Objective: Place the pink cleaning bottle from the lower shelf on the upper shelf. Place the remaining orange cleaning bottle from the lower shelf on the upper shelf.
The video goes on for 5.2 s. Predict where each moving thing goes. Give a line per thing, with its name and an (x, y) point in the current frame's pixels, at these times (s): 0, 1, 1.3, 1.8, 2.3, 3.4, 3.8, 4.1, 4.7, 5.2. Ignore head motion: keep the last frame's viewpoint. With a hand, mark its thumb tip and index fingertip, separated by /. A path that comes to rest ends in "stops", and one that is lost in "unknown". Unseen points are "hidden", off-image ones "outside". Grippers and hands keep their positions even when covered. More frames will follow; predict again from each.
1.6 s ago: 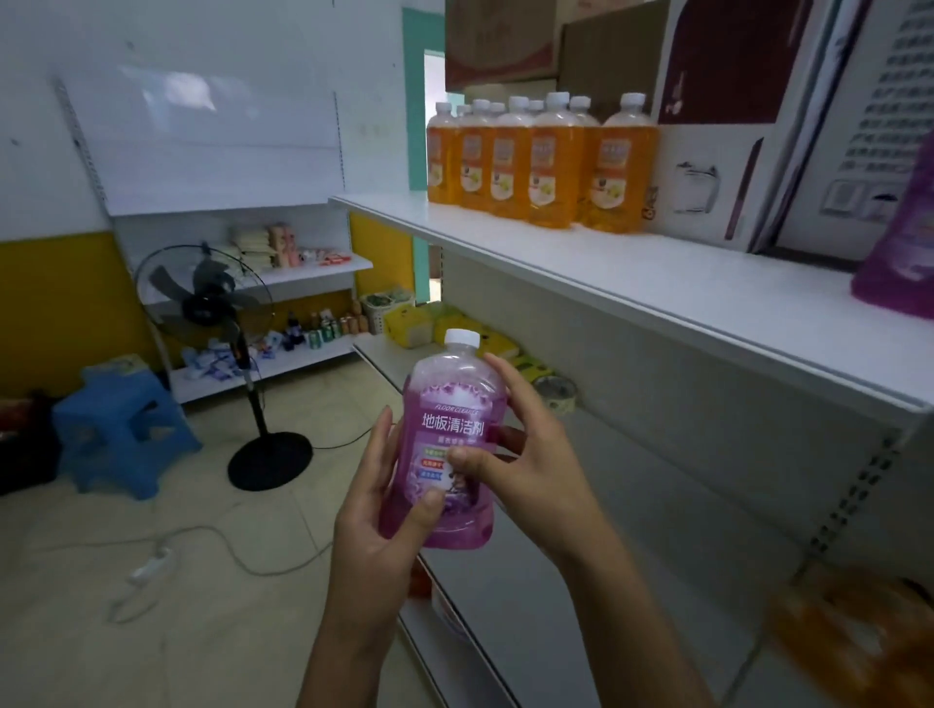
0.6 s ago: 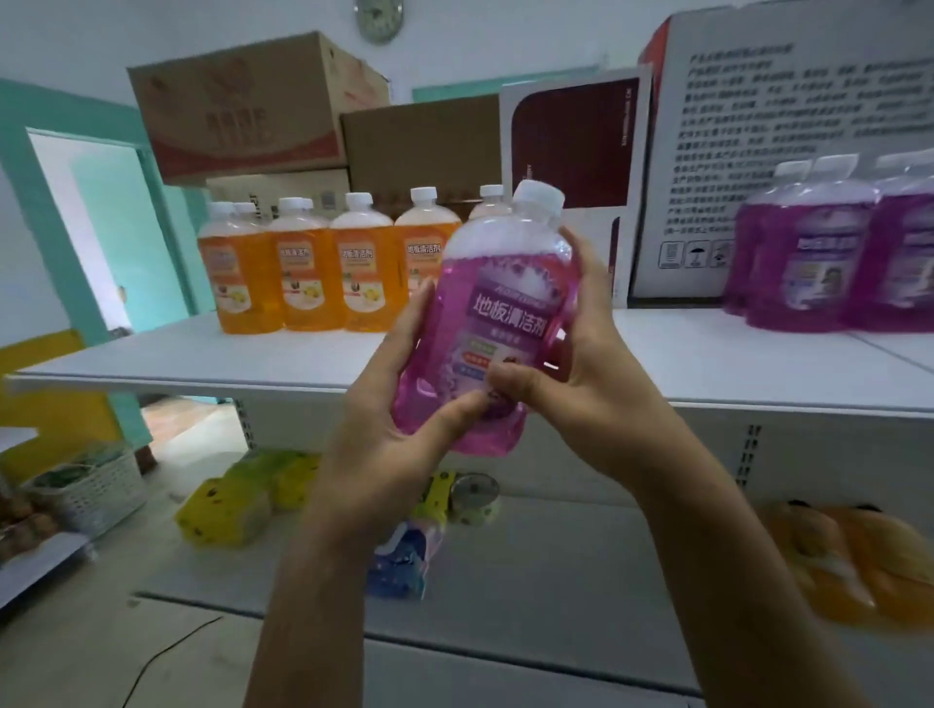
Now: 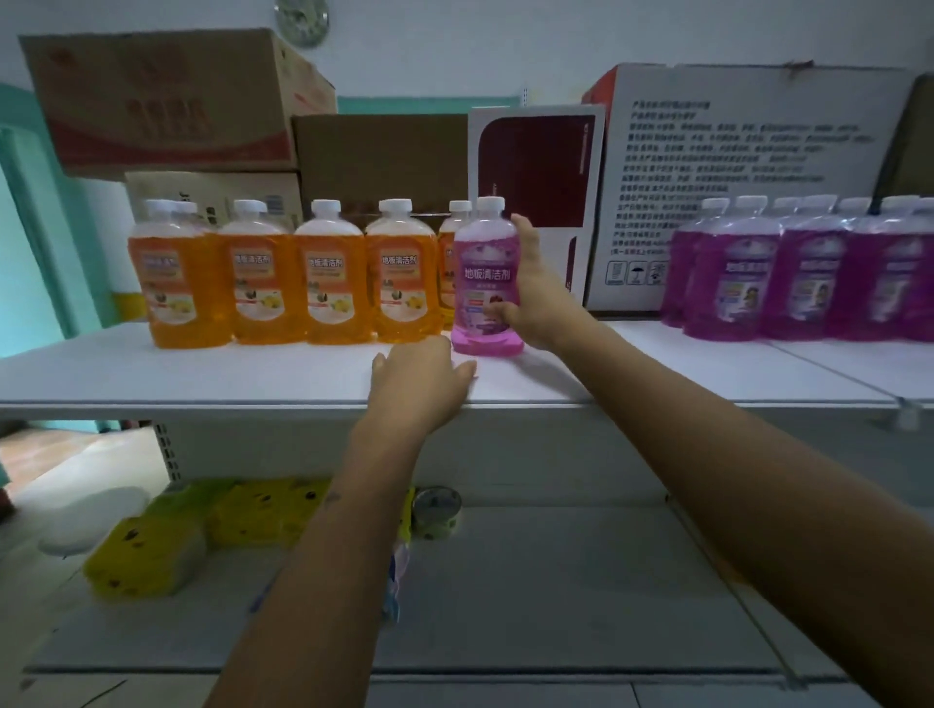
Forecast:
pink cleaning bottle with white cap: (486, 280) (611, 294) (771, 299) outside (930, 280) outside stops
orange cleaning bottle with black cap: (801, 533) (801, 533) (801, 533) (801, 533) (801, 533) (801, 533) (819, 536) (854, 577) (912, 555) (809, 567)
left hand: (470, 355)/(448, 352) (672, 354)/(675, 316) (873, 356)/(876, 315) outside/(911, 394) outside (888, 566)/(863, 510) (864, 585)/(791, 516) (893, 588)/(824, 563) outside/(848, 544) (852, 596)/(758, 557)
right hand: (488, 309)/(509, 213) (661, 327)/(693, 212) (873, 326)/(923, 208) outside outside (815, 512)/(817, 492) (787, 510)/(784, 505) (820, 554)/(816, 529) (924, 531)/(859, 487) (762, 545)/(746, 471)

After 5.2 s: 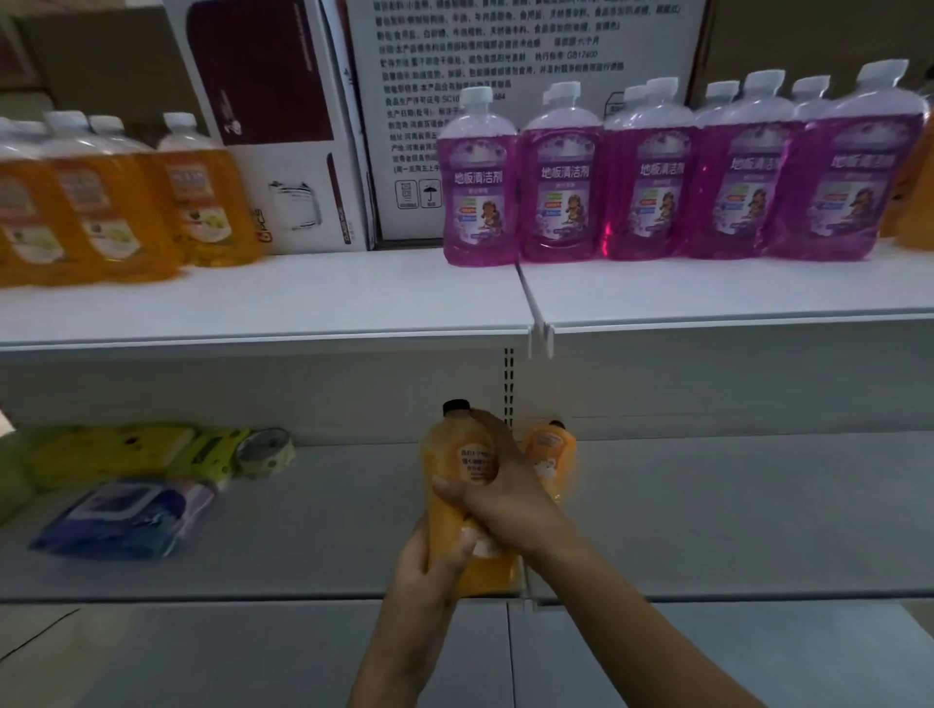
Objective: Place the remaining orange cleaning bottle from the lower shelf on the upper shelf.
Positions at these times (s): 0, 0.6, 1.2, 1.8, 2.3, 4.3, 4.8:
orange cleaning bottle with black cap: (470, 501) (223, 523) outside (111, 223) (209, 206) hidden hidden
orange cleaning bottle with black cap: (547, 458) (547, 458) (547, 458) (547, 458) (547, 458) (542, 460) (571, 460)
left hand: (486, 529)/(467, 491) (180, 541)/(208, 506) outside (88, 247)/(77, 171) (160, 284)/(176, 276) (573, 503)/(543, 463) (596, 512)/(550, 462)
right hand: (428, 480)/(464, 406) (207, 536)/(255, 415) outside (101, 253)/(82, 95) (216, 231)/(209, 114) (537, 443)/(552, 437) (566, 451)/(567, 440)

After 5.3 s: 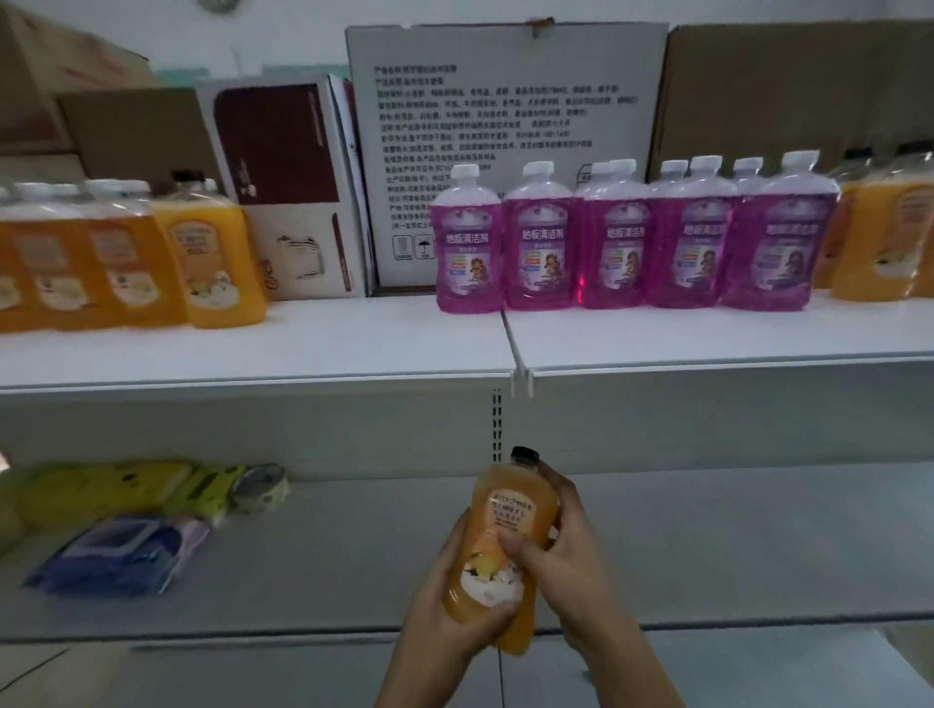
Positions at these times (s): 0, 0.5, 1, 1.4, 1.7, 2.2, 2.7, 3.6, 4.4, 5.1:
orange cleaning bottle with black cap: (210, 255) (210, 255) (210, 255) (210, 255) (210, 255) (215, 260) (264, 260) (389, 274) outside outside
orange cleaning bottle with black cap: (501, 550) (474, 579) (689, 472) (759, 322) (504, 272) (48, 212) (128, 262) (141, 231) hidden hidden
left hand: (531, 604)/(489, 512) (520, 666)/(441, 522) (684, 592)/(579, 447) (708, 454)/(586, 320) (522, 371)/(408, 241) (128, 266)/(59, 206) (177, 297)/(139, 247) (276, 265)/(300, 217) outside outside
right hand: (497, 534)/(526, 468) (466, 559)/(518, 449) (629, 472)/(677, 352) (649, 346)/(711, 215) (443, 299)/(484, 141) (182, 219)/(207, 212) (240, 275)/(246, 253) (373, 282)/(416, 163) outside outside

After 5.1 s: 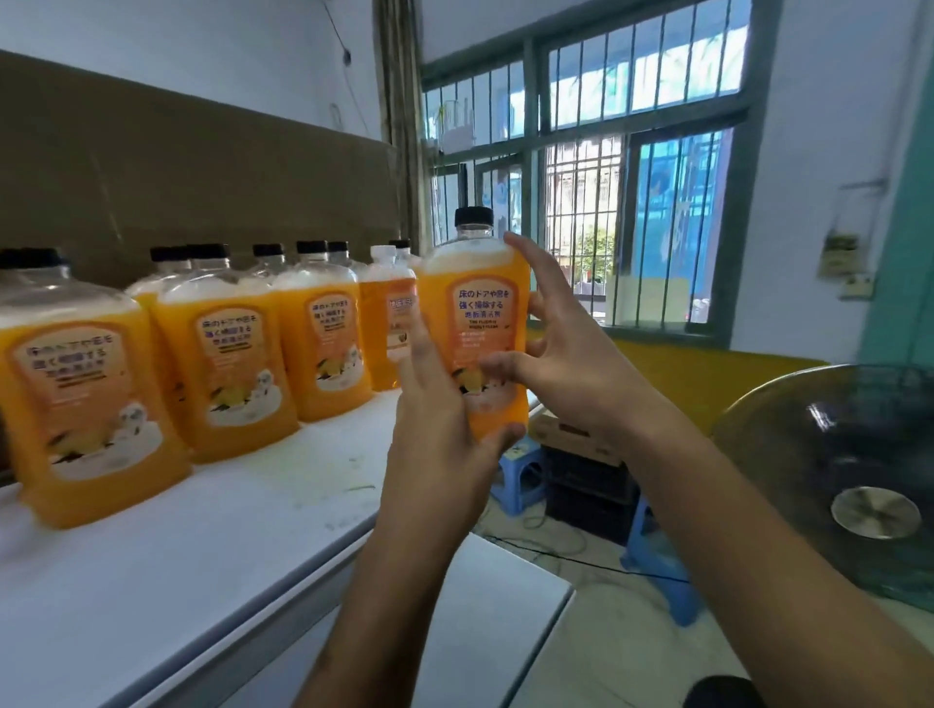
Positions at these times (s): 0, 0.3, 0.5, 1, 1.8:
orange cleaning bottle with black cap: (476, 328) (521, 317) (518, 314) (453, 305) (431, 306)
left hand: (529, 415)/(417, 293) (556, 383)/(480, 294) (528, 376)/(479, 309) (515, 375)/(472, 368) (504, 375)/(473, 372)
right hand: (478, 359)/(504, 233) (519, 342)/(536, 245) (515, 336)/(529, 251) (454, 324)/(457, 251) (436, 329)/(446, 279)

